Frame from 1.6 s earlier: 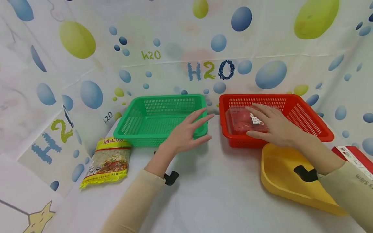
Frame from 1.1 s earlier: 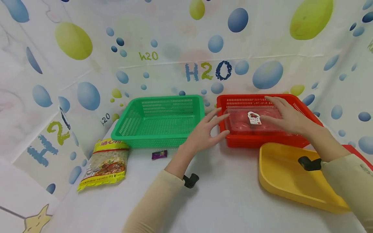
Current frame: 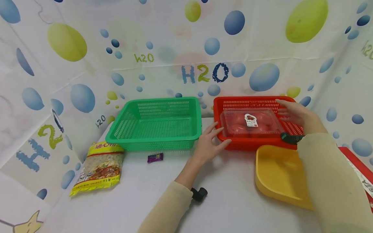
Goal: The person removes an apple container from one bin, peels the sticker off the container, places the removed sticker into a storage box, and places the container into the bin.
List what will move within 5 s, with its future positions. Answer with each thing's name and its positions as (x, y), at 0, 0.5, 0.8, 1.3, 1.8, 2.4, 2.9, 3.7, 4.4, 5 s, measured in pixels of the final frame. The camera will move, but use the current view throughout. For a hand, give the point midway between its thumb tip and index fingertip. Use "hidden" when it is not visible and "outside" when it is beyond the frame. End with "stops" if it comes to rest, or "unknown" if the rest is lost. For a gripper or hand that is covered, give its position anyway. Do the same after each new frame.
clear plastic container of red fruit: (251, 124) (251, 124) (250, 123) (253, 121) (253, 121) (257, 116) (254, 107) (221, 114) (199, 141) (200, 161)
white fruit label sticker: (251, 120) (251, 120) (251, 120) (251, 119) (251, 116) (254, 110) (251, 98) (218, 105) (197, 132) (199, 152)
left hand: (222, 133) (222, 133) (222, 133) (222, 133) (222, 133) (222, 128) (215, 114) (173, 104) (157, 126) (158, 146)
right hand: (271, 101) (268, 116) (264, 116) (265, 114) (265, 111) (271, 105) (268, 96) (239, 99) (226, 123) (231, 141)

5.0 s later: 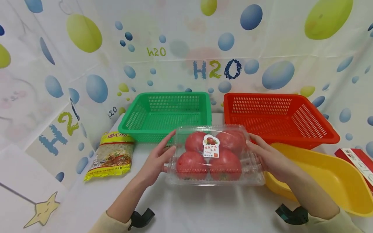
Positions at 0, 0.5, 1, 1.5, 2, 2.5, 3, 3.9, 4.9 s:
clear plastic container of red fruit: (212, 155) (211, 162) (210, 165) stops
white fruit label sticker: (211, 147) (210, 153) (210, 157) stops
left hand: (170, 139) (173, 144) (175, 150) (175, 149) (175, 149) (176, 149) (178, 149) stops
right hand: (242, 138) (238, 146) (236, 153) (235, 153) (241, 147) (238, 137) (216, 140) (204, 149) (204, 150)

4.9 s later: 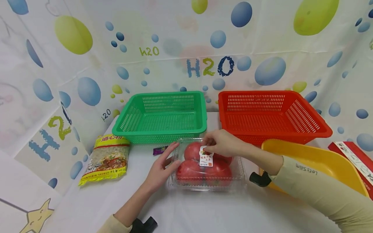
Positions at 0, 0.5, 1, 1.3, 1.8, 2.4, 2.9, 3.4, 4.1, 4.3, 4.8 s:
white fruit label sticker: (206, 157) (206, 157) (207, 154) (215, 150) (244, 147) (281, 162) (278, 172) (279, 175) stops
right hand: (199, 149) (201, 149) (202, 144) (210, 140) (240, 138) (277, 151) (274, 161) (272, 154) (241, 145) (237, 149) (230, 156)

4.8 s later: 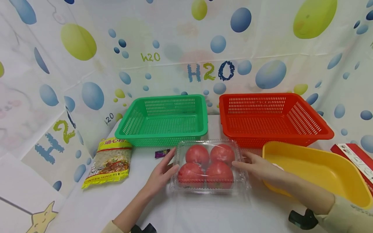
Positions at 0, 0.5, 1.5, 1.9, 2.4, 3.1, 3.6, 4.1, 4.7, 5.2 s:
clear plastic container of red fruit: (208, 166) (208, 167) (203, 153) (196, 133) (185, 120) (170, 110) (160, 105) (158, 113) (160, 119) (158, 123)
left hand: (172, 156) (172, 157) (159, 144) (152, 125) (144, 113) (123, 133) (111, 138) (114, 137) stops
right hand: (231, 157) (230, 160) (230, 141) (221, 124) (207, 110) (191, 97) (178, 94) (175, 100) (173, 113) (174, 116)

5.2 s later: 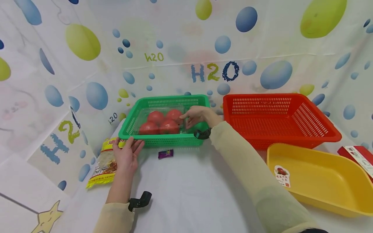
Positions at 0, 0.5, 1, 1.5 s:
right hand: (178, 116) (178, 114) (188, 104) (206, 100)

